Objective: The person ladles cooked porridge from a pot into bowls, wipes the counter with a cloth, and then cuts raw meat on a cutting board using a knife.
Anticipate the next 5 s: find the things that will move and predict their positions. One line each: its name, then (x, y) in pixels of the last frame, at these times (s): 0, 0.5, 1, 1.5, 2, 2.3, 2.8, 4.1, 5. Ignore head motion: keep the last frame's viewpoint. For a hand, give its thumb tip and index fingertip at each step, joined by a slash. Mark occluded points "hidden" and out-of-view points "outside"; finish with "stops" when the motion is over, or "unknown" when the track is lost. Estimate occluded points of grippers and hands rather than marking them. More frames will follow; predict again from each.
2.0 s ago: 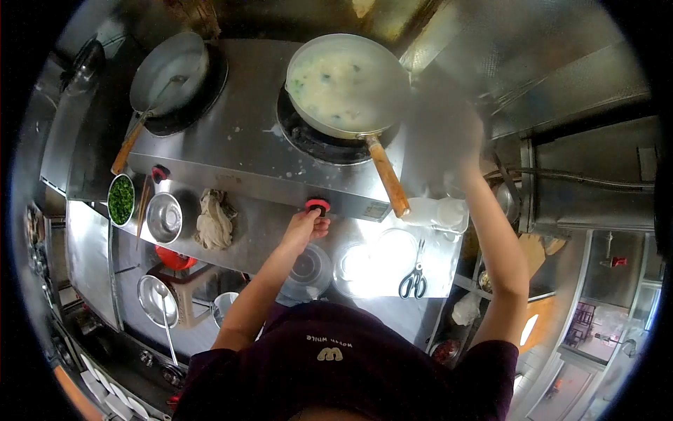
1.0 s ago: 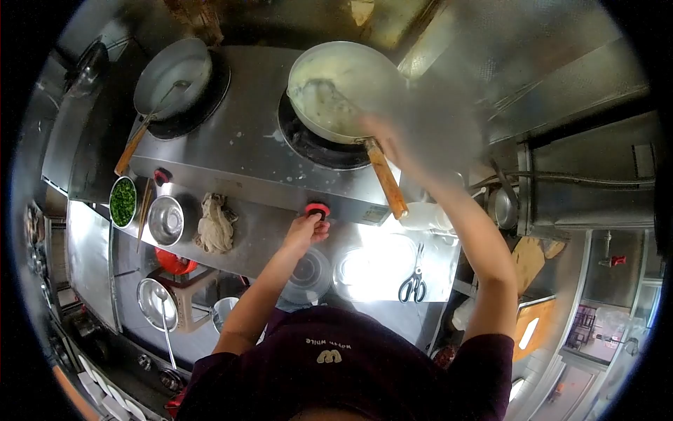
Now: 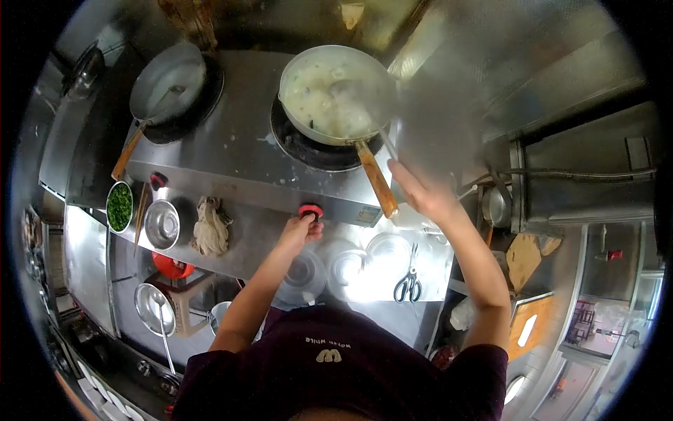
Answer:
metal ladle: (347, 95) (346, 109) (343, 109) (348, 95) (317, 106) (330, 94) (311, 127) (323, 215) (324, 109)
left hand: (312, 214)/(316, 216) (314, 215)/(318, 218) (313, 222)/(305, 217) (240, 252)/(236, 252) (234, 256)/(232, 255) (231, 249)/(230, 249) (232, 242)/(231, 240) (231, 239)/(230, 240) (246, 260)/(245, 257)
right hand: (405, 177)/(393, 159) (455, 153)/(444, 141) (430, 172)/(430, 158) (433, 172)/(433, 159) (404, 142)/(403, 132) (467, 125)/(456, 116) (612, 243)/(622, 198) (609, 233)/(599, 209) (391, 131)/(388, 121)

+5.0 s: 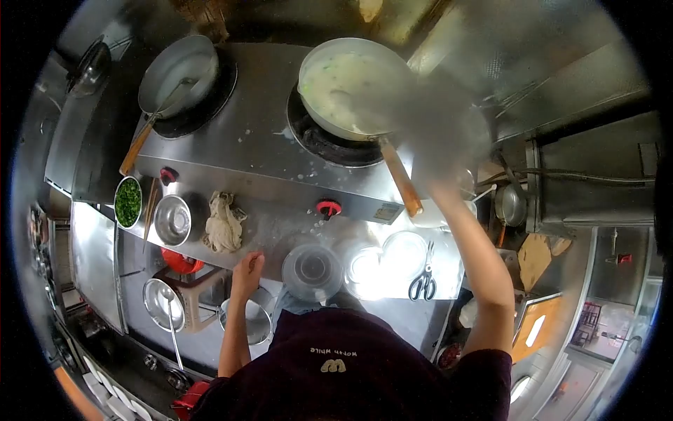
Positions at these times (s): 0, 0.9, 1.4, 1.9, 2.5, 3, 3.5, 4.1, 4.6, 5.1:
metal ladle: (352, 103) (348, 83) (387, 113) (419, 143) hidden hidden hidden hidden hidden hidden
clear plastic bowl: (312, 272) (312, 272) (312, 272) (312, 272) (336, 298) (367, 261) (422, 365) (494, 407) (499, 404) (499, 404)
clear plastic bowl: (366, 269) (366, 269) (366, 269) (366, 269) (378, 274) hidden hidden outside (487, 419) (487, 419)
left hand: (260, 258)/(259, 254) (264, 251)/(263, 249) (394, 191)/(400, 193) (290, 266)/(279, 249) (307, 284)/(311, 269) (348, 248)/(350, 239) (430, 354)/(429, 349) (502, 404)/(503, 397) (499, 401)/(496, 398) (449, 378)/(444, 377)
right hand: (420, 128)/(416, 118) (444, 95)/(435, 89) (443, 120)/(439, 114) (446, 196)/(442, 184) (362, 312)/(371, 294) (371, 411)/(369, 410) outside outside outside (496, 417)/(497, 414)

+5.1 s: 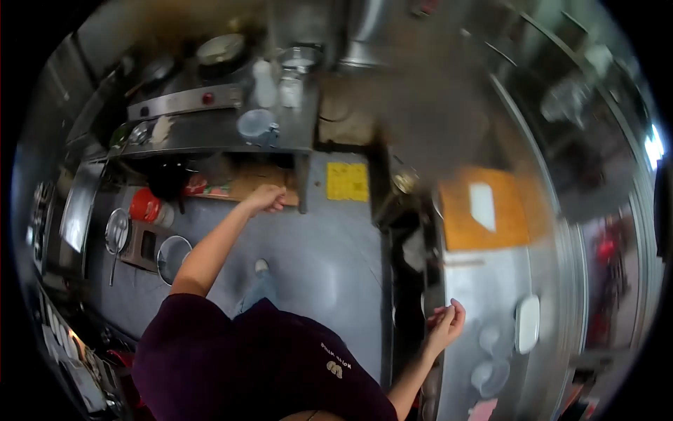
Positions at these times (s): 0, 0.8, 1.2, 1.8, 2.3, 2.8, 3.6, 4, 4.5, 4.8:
metal porridge pot with wooden handle: (220, 49) (220, 49) (218, 47) (215, 44) (241, 34) (302, 109) (442, 336) (451, 379) (441, 393) (441, 393)
metal ladle: hidden hidden (215, 43) (206, 26) (230, 18) (274, 51) (456, 370) (450, 420) (484, 420) (482, 417)
left hand: (284, 188)/(285, 197) (223, 53)/(227, 56) (213, 58)/(210, 61) (197, 59)/(197, 60) (189, 54)/(191, 54) (200, 109)/(206, 109) (369, 262)/(372, 264) (397, 323)/(401, 322) (380, 356)/(385, 355) (377, 354)/(383, 351)
right hand: (452, 306)/(452, 300) (262, 71)/(262, 72) (219, 47)/(229, 44) (224, 27)/(223, 24) (243, 21)/(246, 22) (266, 107)/(270, 92) (395, 410)/(409, 407) outside outside outside

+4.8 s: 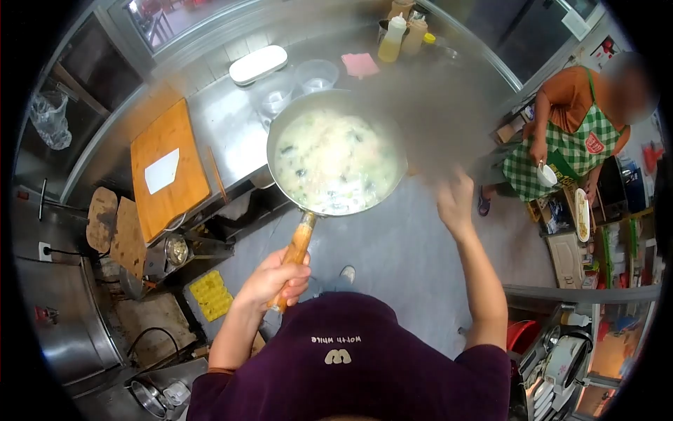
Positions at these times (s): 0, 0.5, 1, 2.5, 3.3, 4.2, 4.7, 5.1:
metal porridge pot with wooden handle: (335, 154) (336, 157) (334, 162) (335, 151) (302, 114) (222, 71) (222, 70) (229, 65)
metal ladle: (337, 120) (333, 128) (376, 177) hidden (331, 107) (234, 51) (234, 62) (244, 54)
left hand: (309, 274)/(304, 267) (306, 279)/(302, 270) (308, 282)/(304, 273) (311, 272)/(306, 266) (288, 228)/(284, 223) (205, 135)/(205, 135) (209, 128)/(208, 128) (215, 120)/(217, 120)
right hand: (436, 170)/(430, 160) (446, 170)/(436, 157) (448, 193)/(438, 186) (452, 175)/(442, 166) (400, 126)/(392, 119) (294, 61)/(288, 58) (283, 82)/(277, 78) (293, 78)/(286, 75)

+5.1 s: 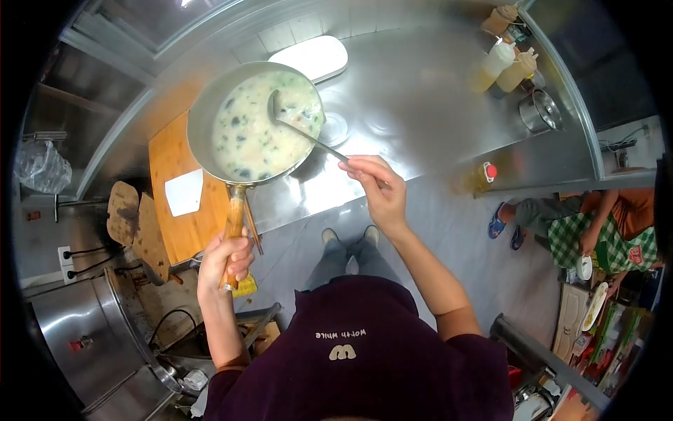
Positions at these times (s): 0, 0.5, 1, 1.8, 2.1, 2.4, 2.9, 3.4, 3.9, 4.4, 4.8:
metal porridge pot with wooden handle: (256, 123) (258, 114) (257, 109) (259, 107) (257, 107) (258, 107) (259, 106) (260, 104) (271, 93) (314, 71) (352, 68)
metal ladle: (280, 108) (293, 103) (298, 103) (303, 101) (302, 99) (301, 99) (299, 104) (308, 107) (309, 93) (362, 69) (382, 64)
left hand: (243, 237)/(245, 232) (246, 222)/(246, 217) (246, 212)/(246, 207) (250, 209)/(249, 204) (249, 211)/(248, 206) (249, 210)/(249, 205) (251, 207)/(250, 203) (249, 205)/(248, 199) (251, 201)/(252, 196) (281, 181)/(280, 177) (316, 167)/(313, 163)
right hand: (362, 170)/(350, 164) (363, 165)/(354, 158) (365, 164)/(357, 156) (370, 163)/(360, 157) (372, 162)/(363, 155) (374, 161)/(365, 155) (371, 165)/(361, 159) (381, 163)/(373, 155) (388, 151)/(379, 144) (448, 160)/(443, 150) (478, 168)/(476, 159)

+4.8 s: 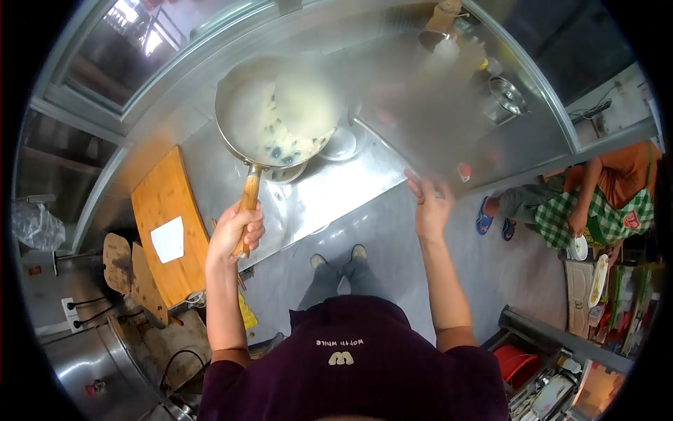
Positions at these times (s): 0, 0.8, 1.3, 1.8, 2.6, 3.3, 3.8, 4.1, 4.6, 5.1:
metal porridge pot with wooden handle: (278, 112) (288, 109) (293, 109) (296, 105) (297, 106) (306, 104) (274, 113) (234, 121) (217, 148) (228, 147)
metal ladle: (311, 97) (316, 117) (318, 117) (325, 116) (323, 118) hidden hidden hidden hidden hidden
left hand: (260, 212)/(258, 208) (267, 205)/(265, 200) (271, 204)/(269, 200) (274, 205)/(271, 202) (282, 206)/(279, 203) (292, 203)/(286, 199) (257, 208)/(258, 204) (219, 228)/(222, 222) (224, 244)/(221, 241) (233, 247)/(230, 244)
right hand: (427, 179)/(423, 170) (407, 179)/(402, 173) (405, 182)/(399, 175) (407, 184)/(402, 178) (411, 187)/(405, 180) (418, 187)/(412, 179) (443, 171)/(436, 163) (440, 164)/(433, 157) (417, 169)/(408, 161) (425, 176)/(416, 169)

